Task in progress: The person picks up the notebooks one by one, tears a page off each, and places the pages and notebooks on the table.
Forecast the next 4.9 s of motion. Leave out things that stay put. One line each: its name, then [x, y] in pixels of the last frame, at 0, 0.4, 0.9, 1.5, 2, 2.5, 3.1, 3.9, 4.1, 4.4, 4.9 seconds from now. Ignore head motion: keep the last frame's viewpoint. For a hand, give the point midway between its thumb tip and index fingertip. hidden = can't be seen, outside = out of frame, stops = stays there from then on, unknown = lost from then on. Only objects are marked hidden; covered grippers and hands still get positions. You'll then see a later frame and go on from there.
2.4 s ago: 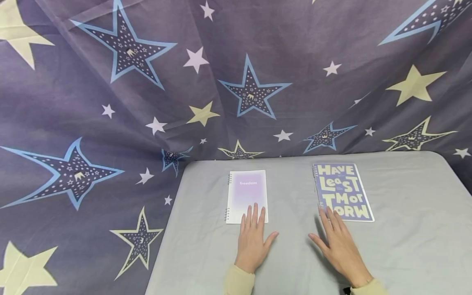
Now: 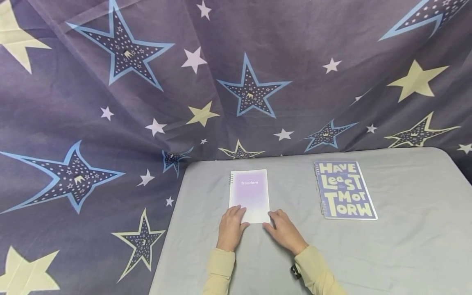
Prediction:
white and lilac spiral notebook: [249, 196] [249, 196] [249, 196] [249, 196] [247, 194] [248, 195] [247, 195] [244, 195] [243, 195] [238, 195] [234, 195]
left hand: [242, 215] [241, 215] [241, 213] [233, 210] [233, 210] [231, 212] [234, 212] [218, 211] [216, 211] [210, 212] [202, 211]
right hand: [260, 218] [260, 217] [260, 214] [256, 216] [249, 198] [243, 194] [235, 194] [219, 197] [218, 199] [214, 207] [217, 222]

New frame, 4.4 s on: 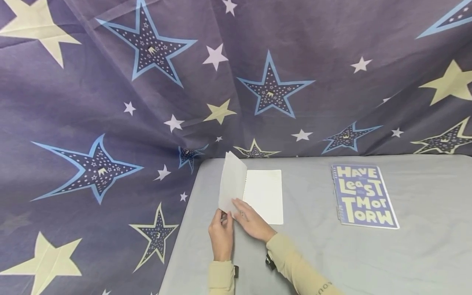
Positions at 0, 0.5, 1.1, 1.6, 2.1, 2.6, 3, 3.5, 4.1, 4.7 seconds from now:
left hand: [223, 210] [215, 208] [210, 211] [204, 212] [223, 203] [237, 210] stops
right hand: [228, 205] [229, 220] [231, 225] [232, 217] [254, 193] [267, 183] [270, 180] [273, 177] stops

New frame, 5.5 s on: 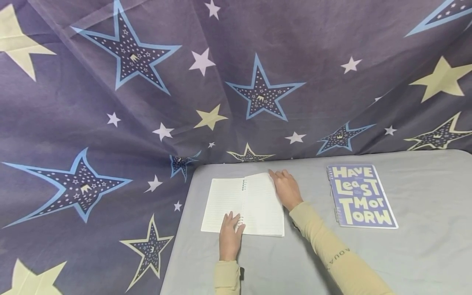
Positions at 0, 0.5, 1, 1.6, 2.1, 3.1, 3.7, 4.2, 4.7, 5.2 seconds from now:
white notebook page: [263, 204] [262, 206] [262, 209] [261, 210] [259, 210] [254, 225] [254, 245] [255, 259] [256, 270] [263, 275]
right hand: [266, 174] [260, 183] [252, 197] [246, 210] [240, 218] [251, 240] [256, 267] [258, 287] outside outside

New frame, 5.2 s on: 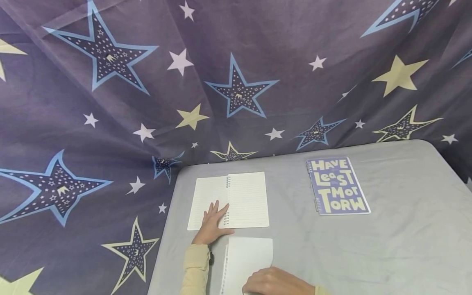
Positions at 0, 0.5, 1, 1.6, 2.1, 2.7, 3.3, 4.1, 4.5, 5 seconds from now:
white notebook page: [247, 266] [248, 261] [239, 259] [250, 240] [266, 247] [287, 253] [300, 259] [304, 261] [304, 257] [304, 257]
left hand: [225, 217] [222, 217] [217, 222] [222, 242] [239, 247] [260, 252] [270, 253] [268, 254] [250, 240] [221, 222]
right hand: outside [239, 278] [241, 242] [248, 215] [267, 208] [287, 212] [301, 220] [304, 221] [290, 217] [259, 216]

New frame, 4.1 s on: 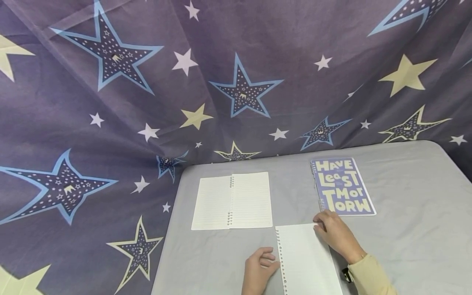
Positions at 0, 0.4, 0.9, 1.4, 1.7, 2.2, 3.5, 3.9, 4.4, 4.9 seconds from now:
left hand: [271, 255] [253, 241] [224, 222] [207, 214] [200, 212] [195, 214] [191, 215] [190, 215] [189, 215] [188, 210]
right hand: [308, 222] [293, 218] [262, 216] [241, 217] [235, 218] [225, 219] [220, 218] stops

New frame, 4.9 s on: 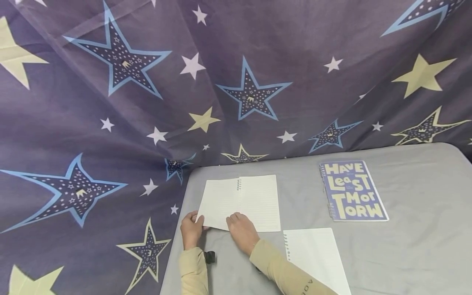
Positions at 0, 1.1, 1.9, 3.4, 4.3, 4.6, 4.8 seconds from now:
white and lilac spiral notebook: [240, 203] [240, 203] [243, 202] [254, 201] stops
left hand: [195, 213] [200, 205] [206, 202] [230, 208] [237, 210] [240, 208] [242, 209]
right hand: [224, 222] [215, 216] [217, 213] [239, 199] [253, 201] [259, 202] [262, 204]

